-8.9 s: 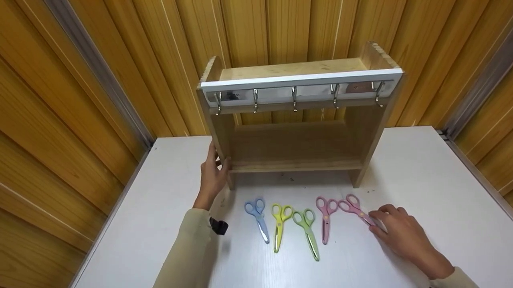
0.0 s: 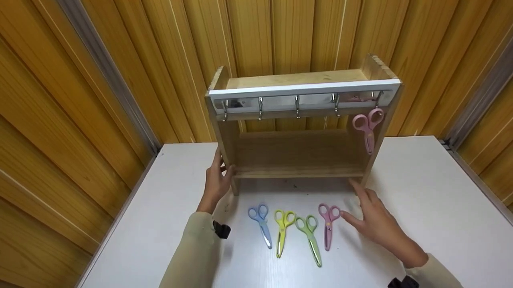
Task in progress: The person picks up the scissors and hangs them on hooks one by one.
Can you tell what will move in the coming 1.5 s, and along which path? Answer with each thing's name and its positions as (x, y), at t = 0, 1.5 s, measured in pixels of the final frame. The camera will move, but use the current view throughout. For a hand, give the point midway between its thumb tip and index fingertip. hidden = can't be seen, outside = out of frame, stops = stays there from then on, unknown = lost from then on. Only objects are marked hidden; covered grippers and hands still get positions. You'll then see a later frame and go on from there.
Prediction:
right hand: (350, 199) (345, 230)

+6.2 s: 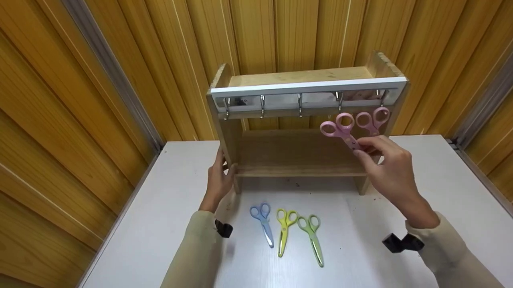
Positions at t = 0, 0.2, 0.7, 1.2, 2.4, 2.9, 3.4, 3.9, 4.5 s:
darker pink scissors: (345, 135) (342, 133) (339, 130) stops
right hand: (360, 151) (357, 149) (351, 150) (349, 150) (345, 152) (344, 152) (343, 158) (340, 183) (322, 217)

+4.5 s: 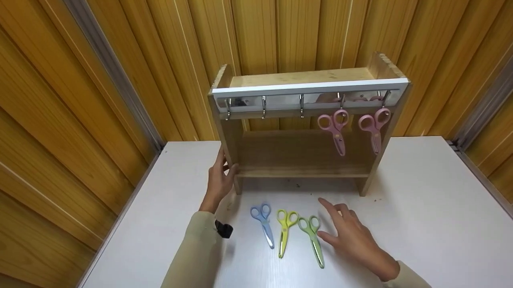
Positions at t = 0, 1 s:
right hand: (323, 218) (320, 238)

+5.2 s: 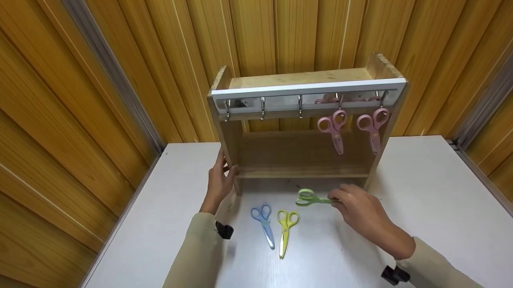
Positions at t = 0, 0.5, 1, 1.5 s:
green scissors: (315, 200) (313, 179) (310, 161) (305, 146)
right hand: (336, 207) (333, 186) (328, 171) (321, 159)

